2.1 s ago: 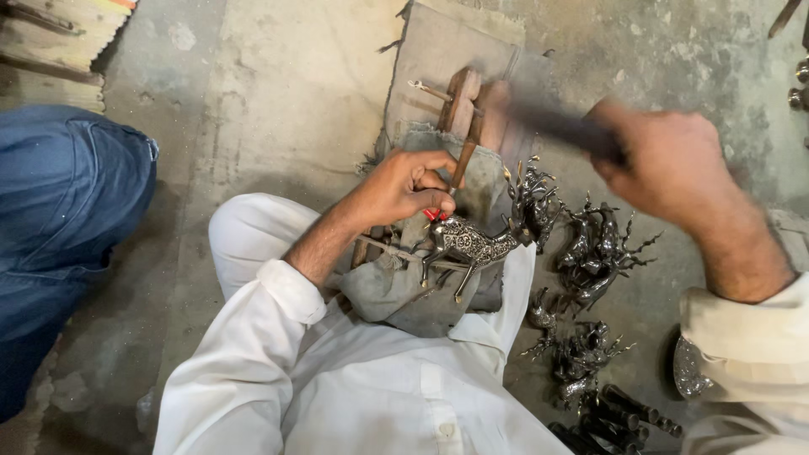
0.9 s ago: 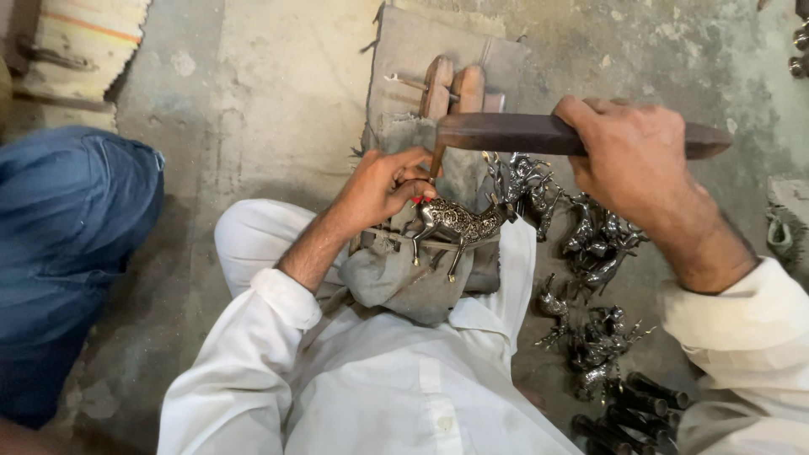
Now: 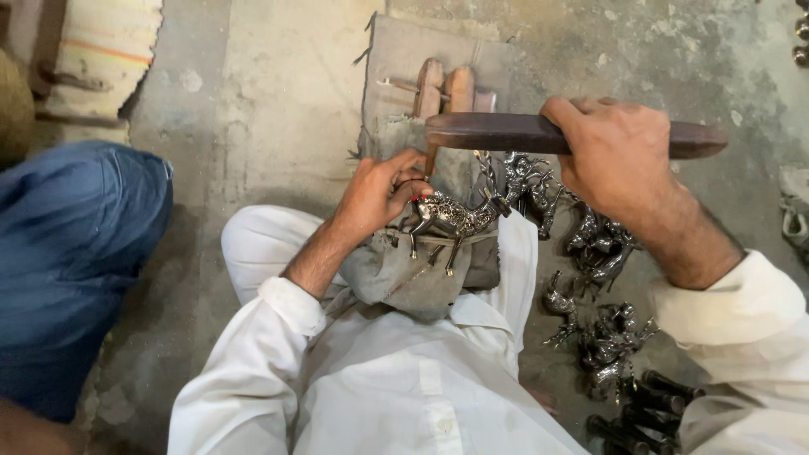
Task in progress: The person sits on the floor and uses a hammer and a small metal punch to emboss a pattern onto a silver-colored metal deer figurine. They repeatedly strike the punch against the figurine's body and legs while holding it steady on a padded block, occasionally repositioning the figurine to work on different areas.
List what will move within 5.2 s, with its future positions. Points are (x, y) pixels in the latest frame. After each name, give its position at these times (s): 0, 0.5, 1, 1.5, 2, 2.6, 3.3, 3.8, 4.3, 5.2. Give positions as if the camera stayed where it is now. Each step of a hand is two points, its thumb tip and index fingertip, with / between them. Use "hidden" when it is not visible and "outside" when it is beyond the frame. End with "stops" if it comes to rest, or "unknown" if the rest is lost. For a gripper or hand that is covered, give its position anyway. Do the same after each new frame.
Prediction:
dark wooden bar mallet: (573, 135) (571, 134) (555, 123) (568, 156) (572, 166) (577, 171) (580, 174) (575, 179) (570, 177) (571, 207)
small brown metal punch: (430, 164) (427, 159) (429, 168) (429, 184) (425, 192) (427, 194) (438, 188) (446, 190) (450, 200) (452, 210)
left hand: (416, 184)/(426, 166) (420, 184)/(421, 163) (426, 190)/(423, 167) (424, 198)/(425, 181) (426, 208)/(424, 192) (419, 207)/(429, 188) (431, 210)/(437, 191) (433, 216)/(439, 196) (432, 221)/(444, 203) (431, 227)/(444, 207)
right hand: (567, 149)/(559, 118) (564, 150)/(558, 118) (556, 146)/(565, 121) (563, 168)/(550, 141) (570, 184)/(558, 152) (571, 178)/(557, 156) (575, 184)/(568, 158) (578, 190)/(572, 166) (564, 200)/(577, 184) (564, 219)/(577, 204)

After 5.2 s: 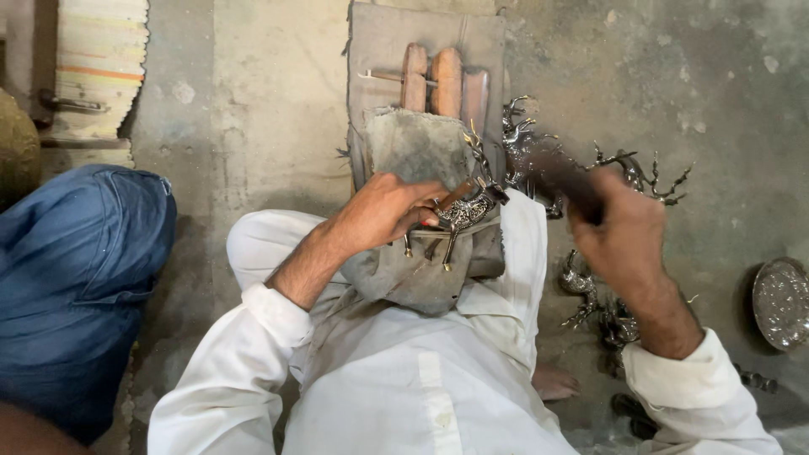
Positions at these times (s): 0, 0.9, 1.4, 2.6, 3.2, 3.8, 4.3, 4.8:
dark wooden bar mallet: (576, 186) (532, 177) (543, 102) (540, 88) (557, 127) (556, 134) (561, 139) (568, 148)
small brown metal punch: (451, 200) (422, 131) (423, 129) (418, 146) (420, 166) (418, 176) stops
left hand: (431, 218)/(443, 197) (424, 166)/(432, 144) (427, 165)/(432, 147) (418, 176)/(412, 153) (415, 184)/(412, 161) (422, 191)/(416, 173) (420, 197)/(417, 177) (419, 199)/(411, 179)
right hand: (569, 199)/(583, 183) (524, 210)/(539, 191) (533, 122)/(527, 87) (550, 114)/(552, 86) (547, 135)/(542, 99) (557, 151)/(536, 117) (559, 158)/(542, 123) (559, 162)/(540, 130)

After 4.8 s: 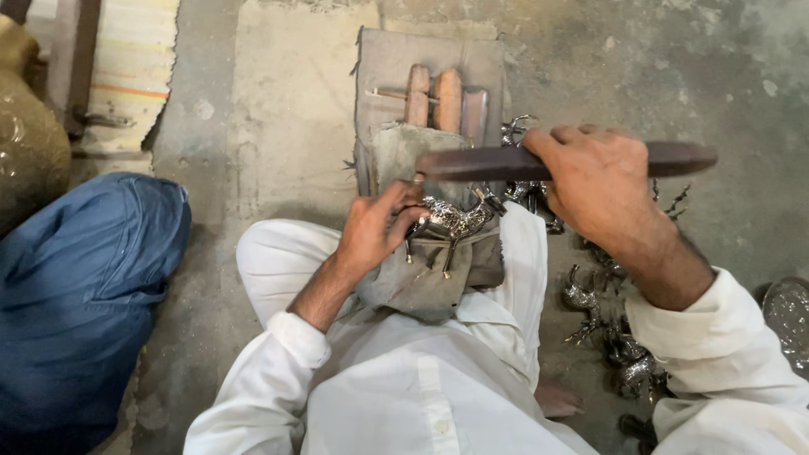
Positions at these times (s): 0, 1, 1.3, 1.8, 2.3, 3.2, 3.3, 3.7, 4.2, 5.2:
dark wooden bar mallet: (564, 162) (563, 198) (562, 194) (562, 193) (572, 183) (571, 175) (566, 197) (562, 183) (564, 175) (564, 170)
small brown metal punch: (416, 187) (441, 211) (447, 212) (445, 208) (439, 212) (436, 210) (436, 209) (438, 208) (436, 207) (438, 199)
left hand: (421, 210)/(413, 191) (419, 226)/(430, 210) (413, 228)/(433, 207) (420, 225)/(430, 207) (422, 223)/(431, 205) (416, 227)/(428, 206) (427, 226)/(425, 209) (427, 228)/(425, 210) (416, 228)/(427, 206) (415, 224)/(428, 202)
right hand: (555, 176)/(536, 145) (565, 212)/(558, 182) (566, 210)/(561, 180) (562, 207)/(564, 178) (560, 190)/(573, 172) (553, 191)/(569, 170) (566, 205)/(558, 181) (556, 201)/(562, 172) (555, 194)/(565, 170) (556, 189)/(565, 161)

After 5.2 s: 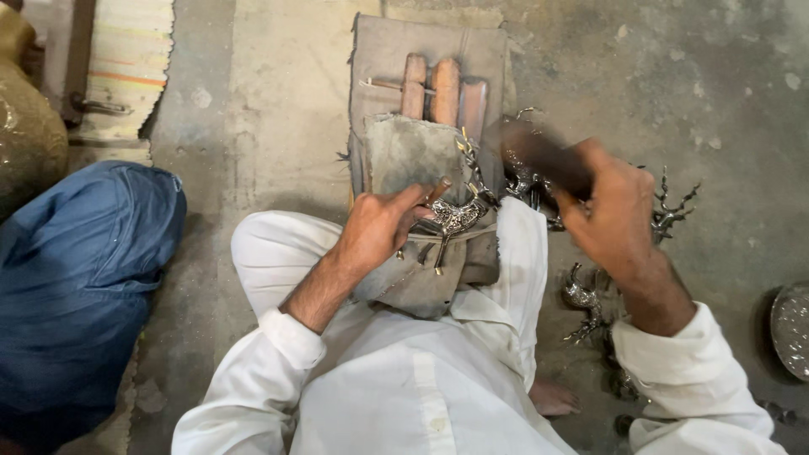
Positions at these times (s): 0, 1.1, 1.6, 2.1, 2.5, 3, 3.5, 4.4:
dark wooden bar mallet: (565, 167) (544, 189) (568, 189) (559, 209) (434, 262) (458, 229) (464, 218) (537, 201)
small brown metal punch: (435, 193) (436, 187) (446, 197) (413, 184) (381, 205) (371, 197) (371, 195) (449, 180)
patterned silver deer figurine: (449, 216) (449, 216) (449, 216) (449, 216) (438, 211) (423, 193) (440, 188) (440, 188)
left hand: (411, 218)/(424, 196) (433, 211)/(432, 187) (429, 211)/(429, 197) (418, 202)/(418, 179) (389, 230)/(383, 212) (385, 226)/(374, 209) (385, 223)/(374, 207) (444, 199)/(446, 177)
right hand: (557, 186)/(567, 157) (545, 208)/(551, 182) (571, 200)/(575, 174) (559, 226)/(560, 196) (427, 278)/(444, 249) (433, 244)/(460, 231) (444, 236)/(462, 233) (525, 213)/(544, 188)

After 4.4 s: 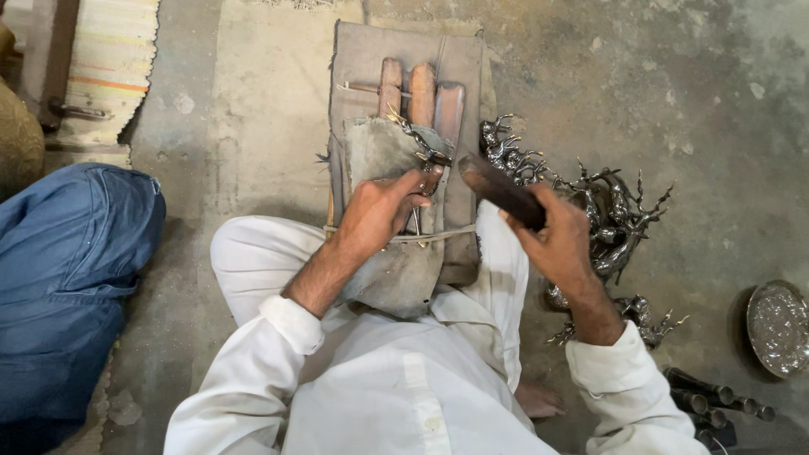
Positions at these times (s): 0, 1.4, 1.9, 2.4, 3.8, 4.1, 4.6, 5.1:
dark wooden bar mallet: (516, 202) (557, 169) (559, 151) (562, 150) (563, 190) (563, 187) (559, 193) (557, 193)
left hand: (424, 202)/(426, 179) (432, 201)/(424, 183) (433, 202)/(425, 185) (437, 202)/(427, 182) (426, 198)/(425, 179) (423, 197)/(428, 182) (415, 198)/(420, 183) (405, 198)/(425, 182)
right hand: (505, 215)/(523, 190) (556, 180)/(560, 155) (554, 177)/(564, 152) (553, 175)/(564, 150) (558, 200)/(557, 169) (561, 196)/(556, 167) (561, 201)/(556, 180) (558, 203)/(552, 173)

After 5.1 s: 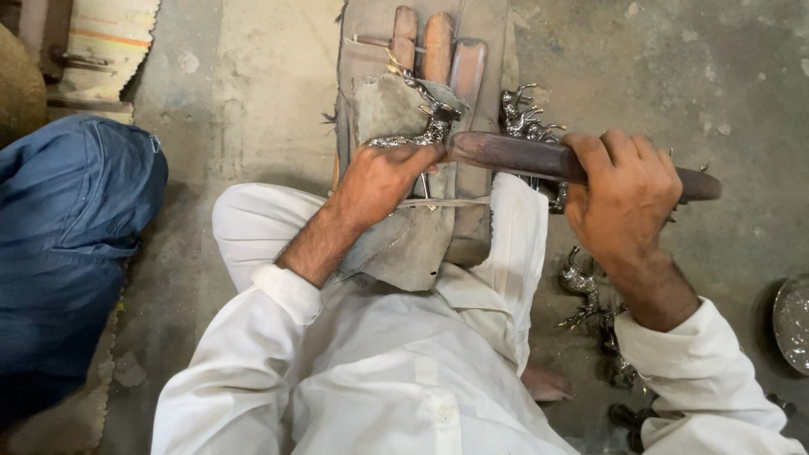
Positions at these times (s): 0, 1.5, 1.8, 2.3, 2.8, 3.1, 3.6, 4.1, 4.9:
dark wooden bar mallet: (582, 166) (591, 177) (579, 175) (570, 172) (580, 179) (592, 171) (578, 174) (526, 164) (571, 161)
small brown metal punch: (442, 158) (434, 170) (436, 169) (428, 171) (426, 172) (419, 176) (418, 179) (409, 145) (410, 169)
left hand: (417, 167)/(439, 150) (410, 176)/(431, 160) (411, 173)/(427, 159) (406, 173)/(422, 157) (410, 174)/(420, 158) (408, 178)/(418, 164) (400, 183)/(418, 166) (408, 162)/(408, 140) (393, 170)/(410, 152)
right hand: (582, 177)/(579, 143) (584, 179)/(577, 152) (582, 181)/(575, 153) (585, 175)/(579, 149) (580, 185)/(572, 147) (575, 179)/(567, 152) (573, 187)/(557, 154) (517, 186)/(534, 152) (567, 166)/(554, 134)

